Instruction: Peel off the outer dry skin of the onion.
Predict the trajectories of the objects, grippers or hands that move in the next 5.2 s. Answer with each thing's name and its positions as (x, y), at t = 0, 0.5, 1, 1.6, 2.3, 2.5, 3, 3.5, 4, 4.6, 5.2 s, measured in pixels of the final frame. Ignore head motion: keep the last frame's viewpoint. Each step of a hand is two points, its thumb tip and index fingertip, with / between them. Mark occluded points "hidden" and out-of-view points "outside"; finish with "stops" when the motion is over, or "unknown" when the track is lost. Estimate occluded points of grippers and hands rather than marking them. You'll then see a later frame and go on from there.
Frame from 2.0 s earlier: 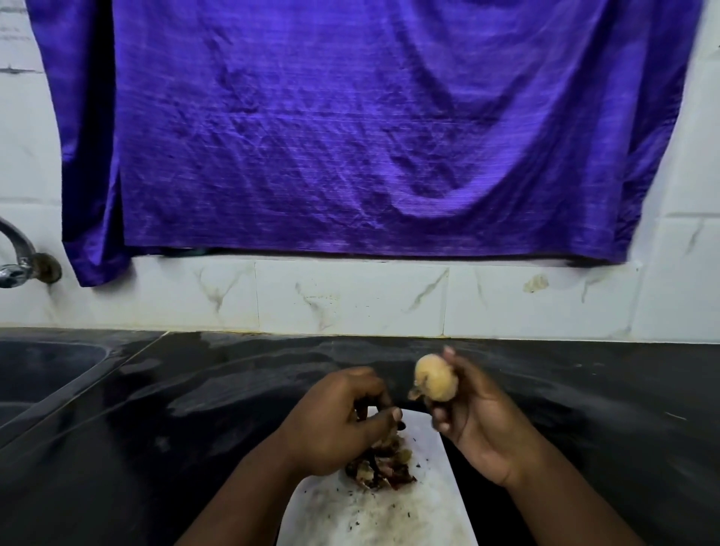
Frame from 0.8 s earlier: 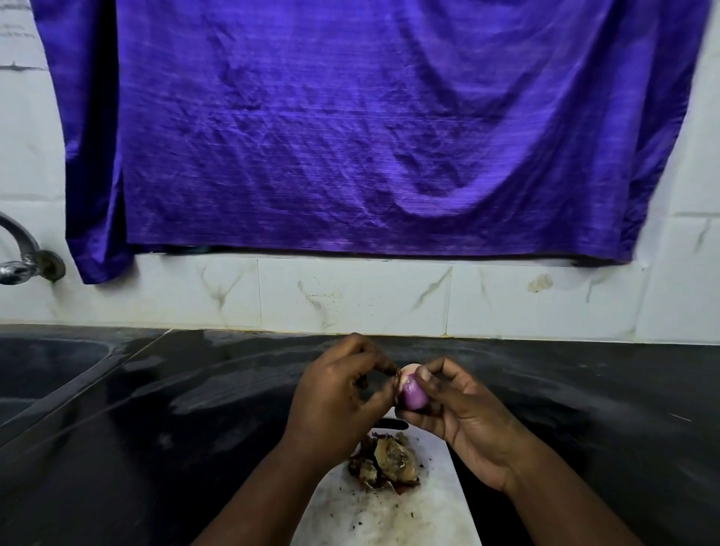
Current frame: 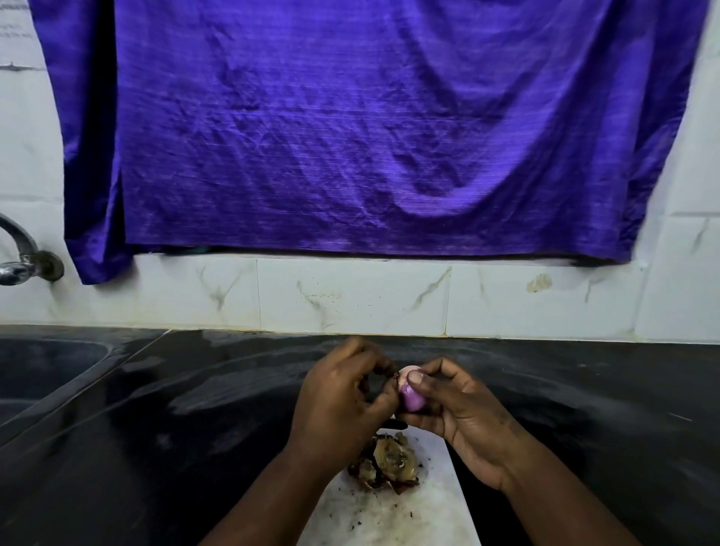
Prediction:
small red onion: (411, 388) (415, 390) (419, 385) (414, 393) (413, 386) (413, 376) (414, 377) (425, 361) (447, 351) (422, 369) (418, 370)
left hand: (396, 383)/(394, 375) (399, 385)/(397, 380) (397, 379)/(403, 354) (397, 383)/(400, 379) (390, 377)/(395, 379) (385, 367)/(390, 367) (380, 383)/(395, 369) (392, 381)/(405, 380) (393, 381)/(397, 383) (411, 385)/(412, 358) (413, 390)/(401, 379)
right hand: (410, 380)/(414, 377) (412, 384)/(416, 381) (418, 372)/(419, 374) (410, 378)/(414, 387) (412, 383)/(408, 362) (413, 389)/(409, 356) (406, 400)/(412, 364) (416, 383)/(424, 352) (457, 358)/(444, 344) (428, 375)/(415, 364) (415, 383)/(419, 368)

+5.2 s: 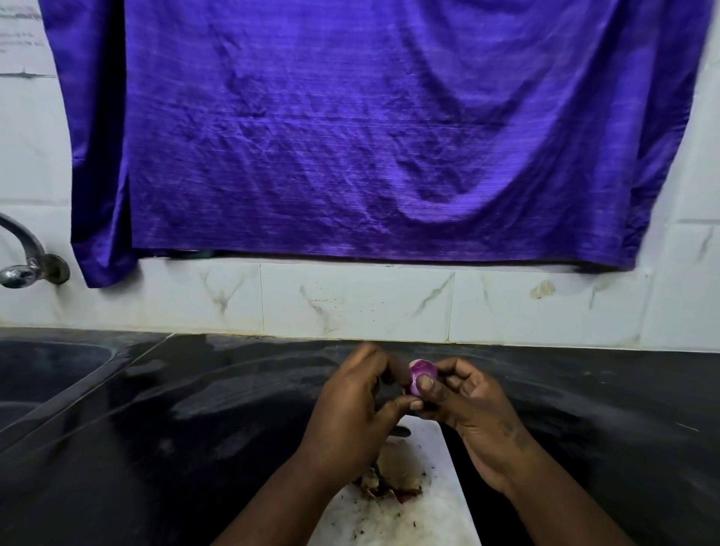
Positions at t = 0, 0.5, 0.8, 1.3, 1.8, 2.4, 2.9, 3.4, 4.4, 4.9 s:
left hand: (417, 397)/(405, 386) (425, 396)/(414, 371) (422, 395)/(409, 377) (406, 383)/(396, 366) (423, 399)/(411, 375) (421, 391)/(399, 380) (429, 405)/(415, 381) (433, 400)/(419, 356) (415, 391)/(406, 385) (424, 401)/(422, 361)
right hand: (419, 390)/(423, 375) (425, 382)/(422, 375) (413, 395)/(426, 379) (433, 371)/(435, 373) (422, 383)/(428, 380) (439, 362)/(431, 369) (425, 377)/(429, 389) (431, 372)/(424, 380) (417, 376)/(424, 383) (427, 365)/(416, 370)

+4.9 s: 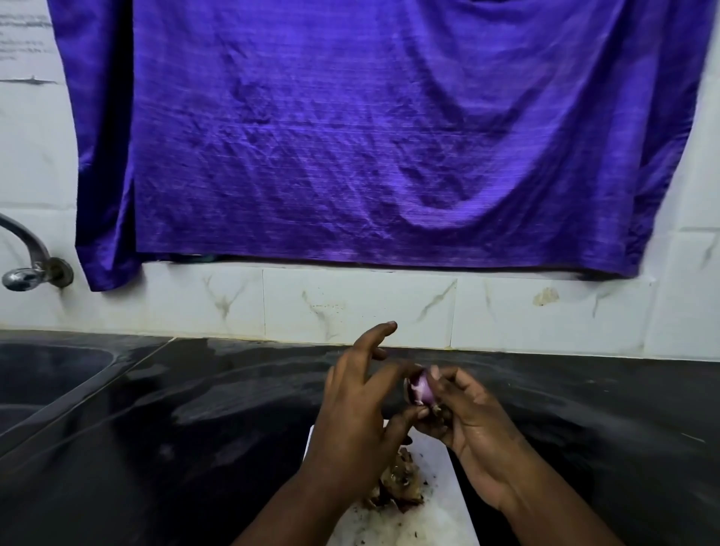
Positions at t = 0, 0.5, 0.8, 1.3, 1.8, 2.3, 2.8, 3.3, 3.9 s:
small red onion: (423, 390) (418, 401) (434, 383) (430, 390) (421, 385) (414, 384) (408, 391) (415, 390) (421, 384)
left hand: (426, 409)/(425, 369) (422, 414)/(406, 398) (415, 395)/(402, 373) (425, 407)/(418, 384) (402, 385)/(395, 391) (392, 381)/(384, 398) (385, 378)/(378, 390) (369, 378)/(366, 389) (391, 400)/(372, 430)
right hand: (429, 373)/(418, 377) (413, 387)/(418, 388) (438, 365)/(431, 374) (429, 376)/(418, 383) (417, 404)/(422, 369) (410, 403)/(416, 365) (407, 398)/(404, 371) (427, 390)/(405, 373) (432, 378)/(423, 375)

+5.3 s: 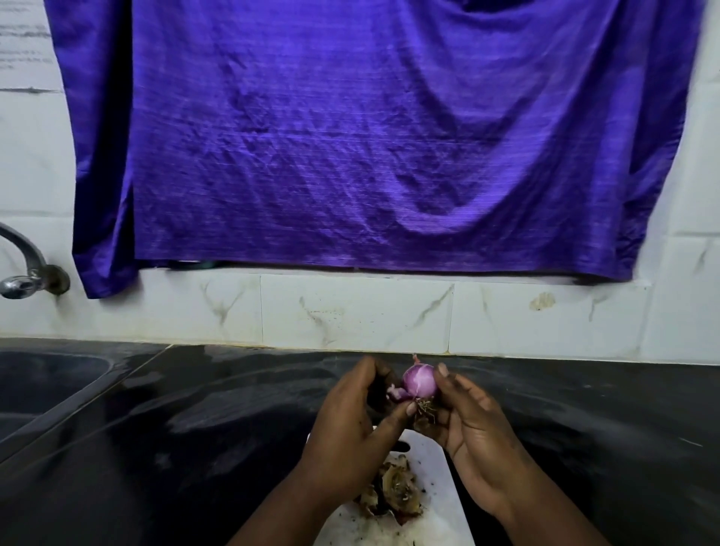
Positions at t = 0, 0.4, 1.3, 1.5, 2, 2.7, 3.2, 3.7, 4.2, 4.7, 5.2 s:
small red onion: (421, 381) (427, 376) (406, 394) (401, 401) (400, 405) (399, 405) (400, 405) (389, 405) (392, 418) (395, 406) (385, 387)
left hand: (411, 402)/(397, 394) (391, 396)/(385, 398) (386, 379)/(399, 364) (385, 379)/(393, 379) (386, 388)/(388, 396) (386, 389)/(396, 390) (381, 387)/(391, 391) (370, 385)/(375, 392) (377, 393)/(387, 401) (377, 383)/(385, 393) (361, 373)/(368, 375)
right hand: (435, 373)/(413, 372) (449, 365)/(418, 363) (417, 393)/(409, 373) (413, 395)/(412, 382) (390, 409)/(407, 399) (392, 402)/(399, 399) (395, 393)/(404, 384) (426, 405)/(413, 417) (399, 402)/(388, 394) (421, 387)/(409, 369) (434, 405)/(419, 398)

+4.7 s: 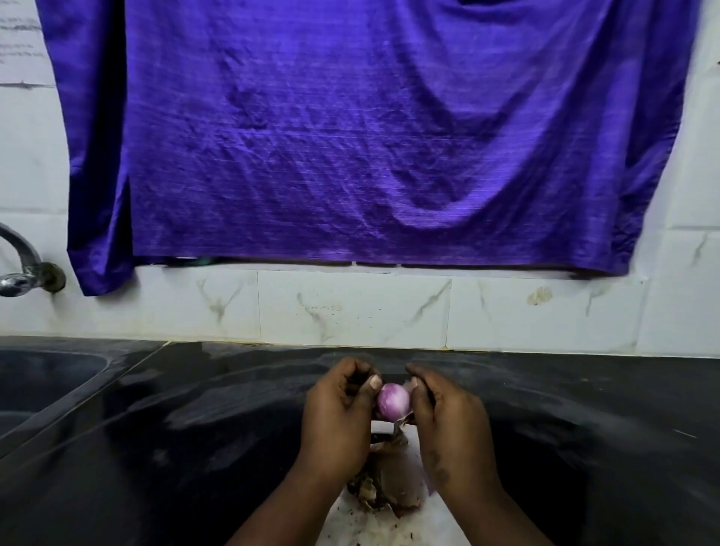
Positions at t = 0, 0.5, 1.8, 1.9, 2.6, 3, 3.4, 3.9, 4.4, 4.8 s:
small red onion: (393, 401) (382, 381) (415, 385) (415, 385) (418, 383) (432, 378) (421, 383) (422, 383) (407, 394) (402, 398)
left hand: (375, 377)/(382, 388) (358, 368)/(365, 370) (400, 401)/(410, 393) (409, 415)/(414, 397) (398, 407)/(418, 398) (383, 396)/(383, 413) (412, 414)/(413, 414) (403, 406)/(408, 419) (387, 386)/(390, 366) (383, 384)/(391, 379)
right hand: (419, 381)/(406, 363) (431, 400)/(417, 392) (393, 392)/(419, 382) (393, 391)/(421, 382) (396, 388)/(421, 380) (416, 374)/(435, 376) (407, 377)/(430, 384) (406, 389)/(431, 380) (390, 414)/(409, 385) (380, 411)/(402, 387)

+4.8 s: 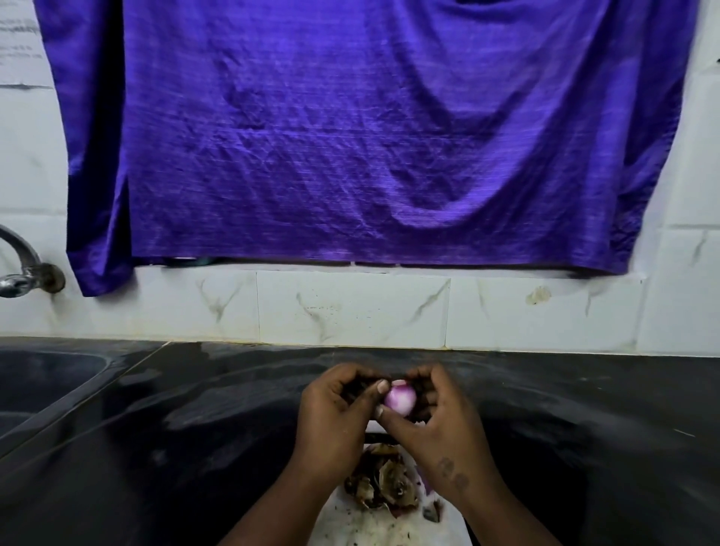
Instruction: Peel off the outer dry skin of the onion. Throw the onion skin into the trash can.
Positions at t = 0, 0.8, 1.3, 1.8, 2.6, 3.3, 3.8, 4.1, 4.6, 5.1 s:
small red onion: (399, 397) (394, 395) (363, 414) (414, 391) (390, 424) (380, 437) (398, 447) (396, 451) (400, 455) (406, 457)
pile of onion skins: (384, 480) (384, 480) (384, 480) (384, 480) (392, 513) (379, 538) (389, 539) outside (405, 539) hidden
left hand: (380, 383)/(388, 379) (371, 384)/(379, 383) (321, 369)/(325, 368) (357, 382)/(367, 399) (373, 411)/(407, 426) (360, 438)/(391, 456) outside/(423, 477) outside/(405, 442) (422, 541)/(394, 483) outside/(399, 472)
right hand: (377, 411)/(399, 386) (380, 399)/(378, 392) (354, 428)/(355, 412) (417, 379)/(407, 385) (389, 409)/(378, 424) (374, 422)/(366, 444) (398, 431)/(381, 455) (396, 440)/(391, 442) (403, 434)/(384, 459) (406, 436)/(391, 455)

